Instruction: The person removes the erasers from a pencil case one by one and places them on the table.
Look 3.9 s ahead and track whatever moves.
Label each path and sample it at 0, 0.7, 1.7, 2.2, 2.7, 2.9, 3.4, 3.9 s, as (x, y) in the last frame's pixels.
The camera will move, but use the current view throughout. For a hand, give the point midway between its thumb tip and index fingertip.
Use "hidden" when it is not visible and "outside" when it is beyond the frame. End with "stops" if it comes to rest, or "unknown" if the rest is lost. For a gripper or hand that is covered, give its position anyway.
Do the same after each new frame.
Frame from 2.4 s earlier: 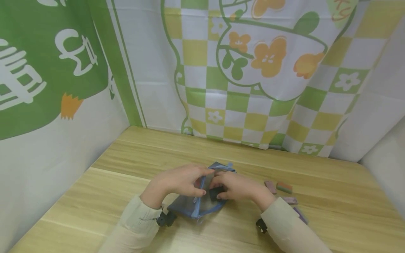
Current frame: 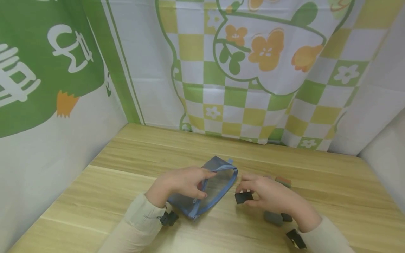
black eraser: (244, 197) (256, 204) (276, 210) (283, 216) (291, 221) (294, 223) (296, 226) (297, 229)
left hand: (206, 183) (207, 186) (208, 190) (209, 192) (212, 191) (212, 189) (210, 190) (210, 192)
right hand: (234, 198) (245, 205) (264, 210) (270, 214) (279, 221) (281, 223) (285, 227) (286, 230)

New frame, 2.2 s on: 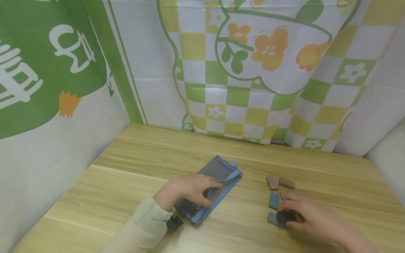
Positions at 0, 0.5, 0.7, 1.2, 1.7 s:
black eraser: (286, 218) (295, 223) (297, 226) (300, 229) (300, 232)
right hand: (273, 216) (282, 223) (284, 225) (288, 230) (289, 232)

